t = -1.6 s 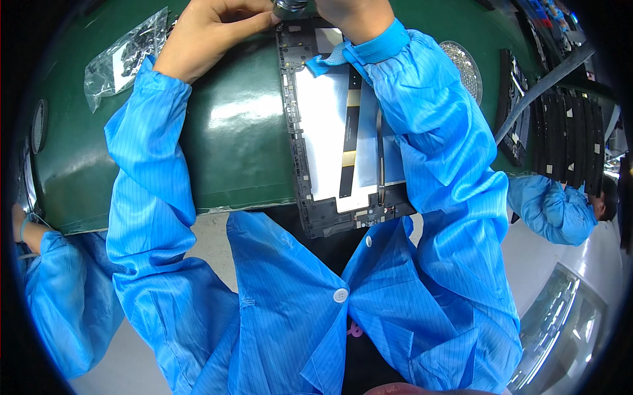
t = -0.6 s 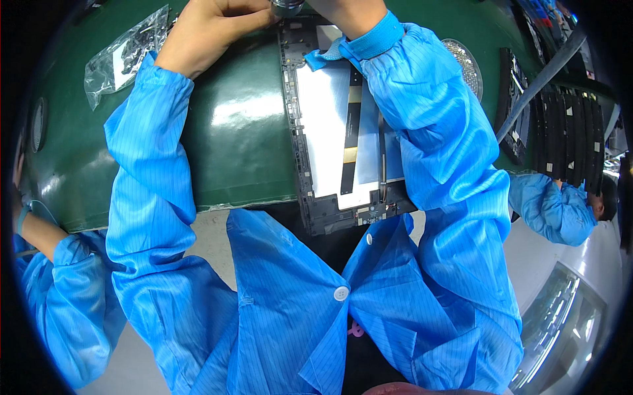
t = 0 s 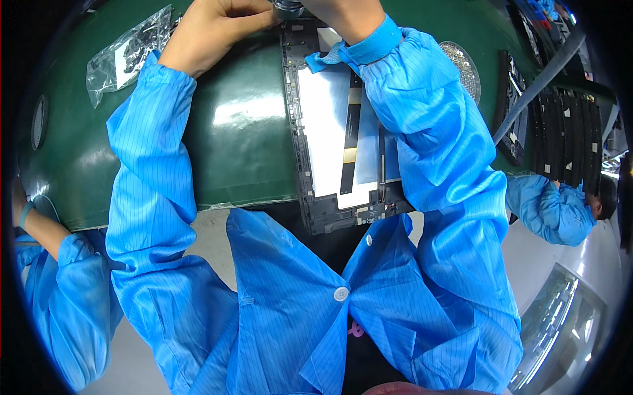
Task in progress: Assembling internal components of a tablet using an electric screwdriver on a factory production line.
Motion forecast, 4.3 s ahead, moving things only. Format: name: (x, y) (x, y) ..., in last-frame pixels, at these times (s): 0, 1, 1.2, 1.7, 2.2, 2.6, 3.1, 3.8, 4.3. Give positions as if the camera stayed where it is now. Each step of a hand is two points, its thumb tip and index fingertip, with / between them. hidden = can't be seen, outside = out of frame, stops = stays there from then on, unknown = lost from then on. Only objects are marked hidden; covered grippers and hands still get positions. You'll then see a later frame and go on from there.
electric screwdriver: (288, 5) hidden hidden hidden outside (549, 30) (542, 42) (555, 62) (575, 81)
open tablet assembly: (341, 126) (341, 126) (341, 126) (341, 126) (341, 126) (357, 113) outside outside outside
left hand: (253, 21)/(255, 17) (277, 19)/(277, 18) (273, 20)/(271, 22) (274, 22)/(272, 23) (287, 76)/(242, 71) (326, 137)/(271, 115) outside unknown

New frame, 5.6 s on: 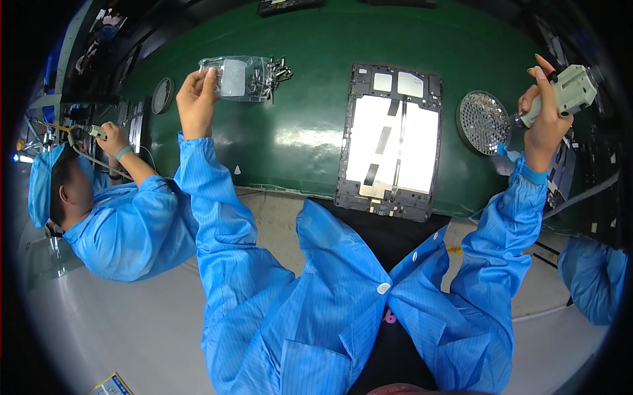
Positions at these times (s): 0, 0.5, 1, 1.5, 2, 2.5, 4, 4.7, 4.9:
electric screwdriver: (564, 95) (564, 94) (514, 111) (488, 120) (481, 124) (482, 124) (487, 113) (426, 89) (380, 77)
small black flex component: hidden hidden hidden hidden hidden hidden (344, 49) (371, 81) (376, 82)
left hand: (210, 71)/(212, 70) (290, 68)/(282, 61) (265, 38)/(266, 29) (236, 59)/(232, 54) (227, 56)/(225, 49) (307, 43)/(305, 34) (334, 53)/(334, 46) (353, 81)/(357, 77) (364, 84)/(366, 79)
right hand: (537, 73)/(535, 58) (537, 73)/(534, 61) (515, 72)/(508, 69) (491, 72)/(483, 69) (490, 73)/(482, 71) (487, 73)/(478, 74) (491, 70)/(481, 64) (421, 18)/(409, 18) (364, 2)/(354, 13)

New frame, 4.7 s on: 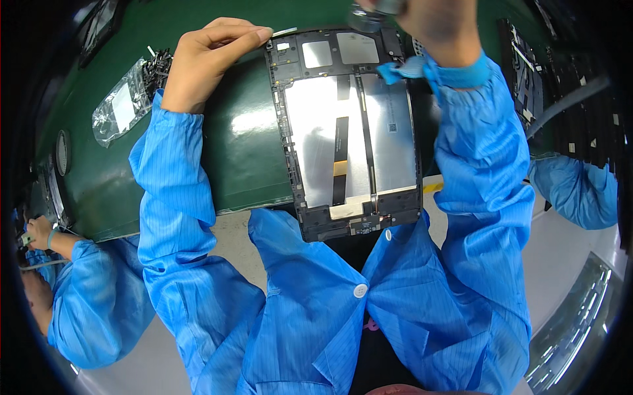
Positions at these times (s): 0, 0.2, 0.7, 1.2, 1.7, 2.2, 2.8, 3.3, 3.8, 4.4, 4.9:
electric screwdriver: (374, 12) (290, 11) (268, 30) hidden hidden hidden (261, 20) hidden outside (530, 12) (519, 1)
open tablet assembly: (346, 136) (346, 136) (346, 136) (346, 136) (346, 136) (346, 136) (346, 136) (329, 96) outside outside outside
left hand: (256, 40)/(261, 34) (271, 39)/(272, 32) (265, 40)/(269, 36) (266, 40)/(270, 36) (268, 39)/(272, 35) (267, 37)/(269, 34) (255, 36)/(258, 30) (341, 186)/(329, 131) outside (121, 17)/(113, 37) outside

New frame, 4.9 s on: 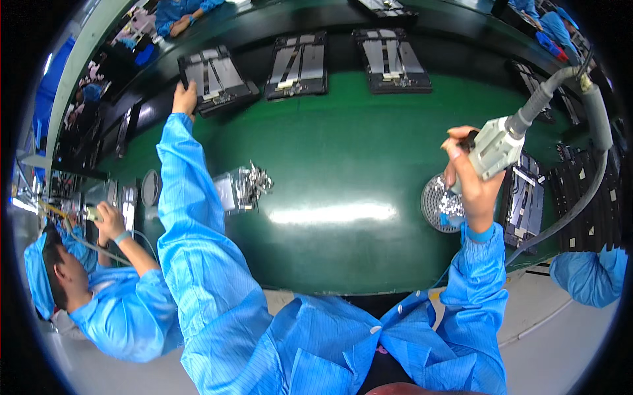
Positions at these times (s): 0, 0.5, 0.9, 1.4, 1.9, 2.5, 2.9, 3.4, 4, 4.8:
electric screwdriver: (493, 150) (480, 146) (481, 148) (442, 156) (424, 158) (494, 135) (485, 142) (521, 162) (535, 183) (437, 206)
open tablet assembly: (392, 61) (392, 61) (392, 61) (336, 58) (427, 74) hidden hidden hidden hidden hidden
open tablet assembly: (216, 79) (312, 247) (343, 225) (352, 222) stops
left hand: (192, 80)/(188, 80) (293, 235)/(280, 209) (305, 230)/(303, 215) (321, 62)/(296, 58) (416, 69)/(388, 58) (328, 112)/(329, 103) (248, 186)/(242, 174) (262, 186)/(256, 176) (232, 174)/(233, 162) (315, 138)/(316, 131)
right hand: (450, 146)/(454, 132) (448, 147)/(436, 134) (437, 151)/(435, 136) (427, 161)/(432, 141) (414, 174)/(430, 140) (458, 133)/(454, 124) (462, 123)/(454, 110) (498, 149)/(491, 136) (522, 158)/(507, 154) (435, 170)/(426, 164)

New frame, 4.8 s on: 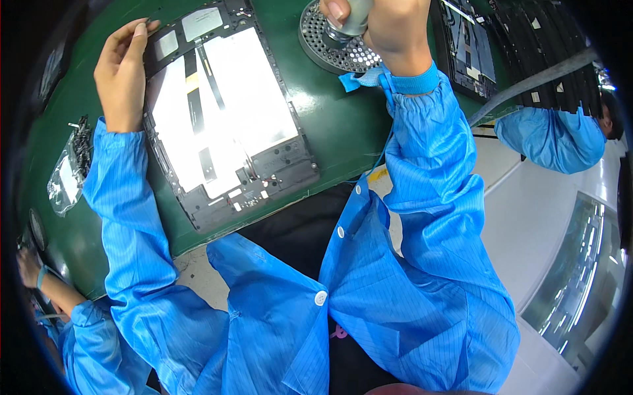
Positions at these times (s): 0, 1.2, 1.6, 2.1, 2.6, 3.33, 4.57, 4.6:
electric screwdriver: (351, 17) (348, 21) (348, 15) outside (134, 47) (135, 58) (125, 57) (127, 53)
small black flex component: (151, 19) (180, 30) (140, 44) (165, 56) (181, 47) (180, 48) (172, 50) (170, 45)
left hand: (141, 28)/(145, 22) (162, 43)/(166, 33) (128, 60)/(129, 48) (148, 73)/(151, 62) (165, 58)/(169, 50) (161, 63)/(165, 54) (155, 61)/(156, 47) (152, 64)/(151, 48)

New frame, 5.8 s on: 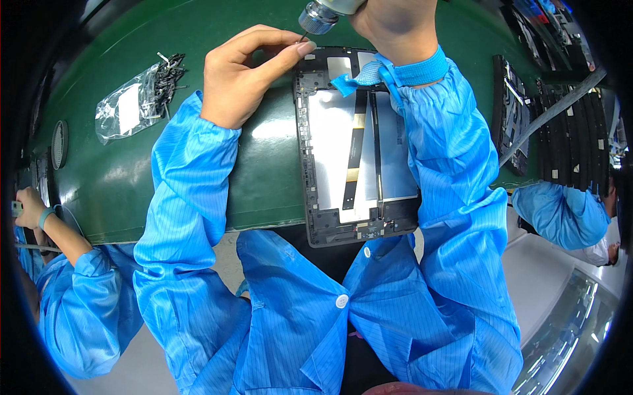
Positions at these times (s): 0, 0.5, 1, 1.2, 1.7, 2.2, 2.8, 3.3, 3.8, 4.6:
electric screwdriver: (326, 12) (320, 16) (326, 19) (325, 19) (315, 31) (315, 39) (310, 50) (300, 30) outside (504, 35)
open tablet assembly: (356, 148) (356, 148) (356, 148) (356, 148) (356, 148) (356, 148) (356, 148) (356, 148) (361, 146) outside
small black flex component: (310, 45) (305, 48) (309, 48) (308, 48) (295, 28) (309, 43) hidden hidden hidden hidden
left hand: (301, 50)/(300, 39) (299, 54)/(300, 43) (303, 56)/(302, 43) (303, 57)/(302, 42) (267, 35)/(275, 25) (298, 45)/(299, 45) (297, 46)/(297, 50) (274, 32)/(268, 27) (349, 183)/(293, 172) outside
right hand: outside outside outside outside outside outside outside outside outside (486, 30)/(485, 22)

